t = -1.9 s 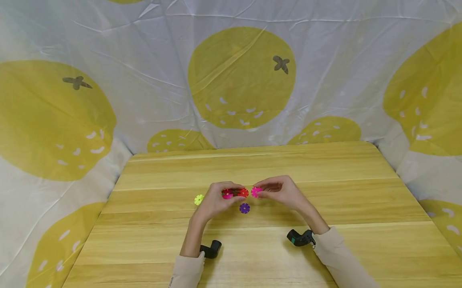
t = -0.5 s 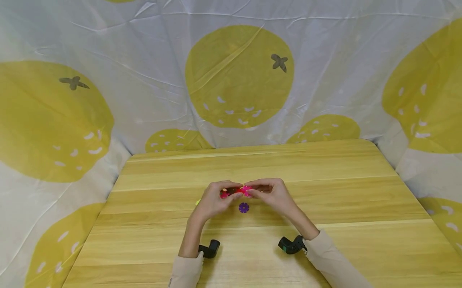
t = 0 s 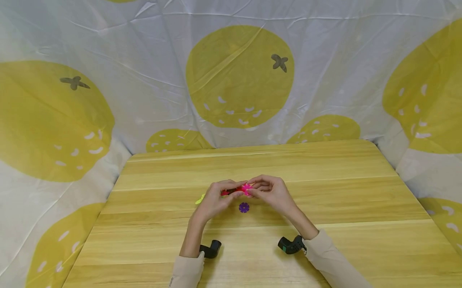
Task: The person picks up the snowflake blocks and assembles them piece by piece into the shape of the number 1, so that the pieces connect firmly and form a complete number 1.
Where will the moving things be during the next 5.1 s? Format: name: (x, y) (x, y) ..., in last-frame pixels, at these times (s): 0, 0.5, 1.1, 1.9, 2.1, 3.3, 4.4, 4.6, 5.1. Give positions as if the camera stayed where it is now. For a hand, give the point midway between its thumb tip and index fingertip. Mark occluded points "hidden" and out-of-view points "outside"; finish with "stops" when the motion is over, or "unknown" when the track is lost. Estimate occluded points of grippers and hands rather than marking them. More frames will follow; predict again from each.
purple snowflake block: (244, 207) (244, 207) (244, 209) (250, 189) (250, 188) (247, 190) (248, 187) stops
right hand: (244, 188) (243, 200) (239, 211) (246, 188) (246, 187) (245, 191) (245, 189) stops

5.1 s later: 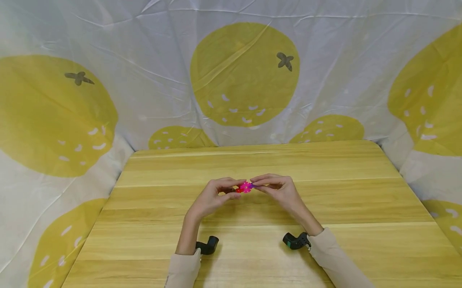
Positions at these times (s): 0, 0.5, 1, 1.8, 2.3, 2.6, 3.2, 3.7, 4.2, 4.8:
multicolored snowflake block chain: (224, 191) (225, 192) (223, 191) (223, 191) (222, 192) (222, 192) (224, 192) (225, 192) (226, 189) (232, 198)
pink snowflake block: (246, 187) (248, 189) (246, 186) (246, 188) (246, 188) (246, 188) (246, 189) (246, 189) (246, 183) (242, 174)
purple snowflake block: (253, 185) (254, 188) (253, 186) (254, 187) (253, 187) (253, 188) (253, 189) (252, 189) (254, 180) (248, 167)
left hand: (239, 189) (240, 192) (238, 189) (238, 190) (238, 190) (238, 191) (239, 192) (239, 192) (239, 186) (235, 179)

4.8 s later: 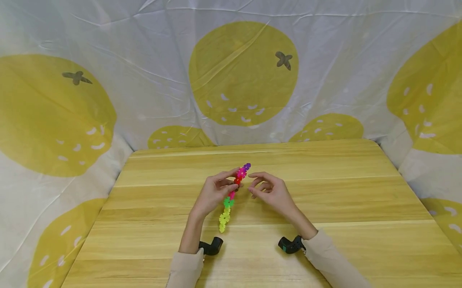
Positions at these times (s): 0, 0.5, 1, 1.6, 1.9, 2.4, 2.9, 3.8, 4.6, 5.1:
multicolored snowflake block chain: (231, 198) (235, 199) (230, 203) (227, 199) (226, 200) (232, 200) (239, 202) (244, 206) (244, 209) (245, 204)
pink snowflake block: (241, 174) (246, 175) (248, 183) (247, 185) (244, 180) (244, 176) (246, 175) (247, 182) (246, 184) (241, 179)
purple snowflake block: (247, 166) (251, 169) (255, 180) (255, 183) (251, 176) (249, 171) (250, 169) (249, 177) (249, 178) (241, 174)
left hand: (235, 179) (238, 181) (241, 185) (238, 185) (238, 183) (238, 181) (241, 183) (240, 202) (239, 205) (238, 198)
right hand: (244, 184) (247, 179) (246, 182) (246, 184) (248, 179) (238, 191) (241, 185) (244, 188) (242, 195) (242, 194)

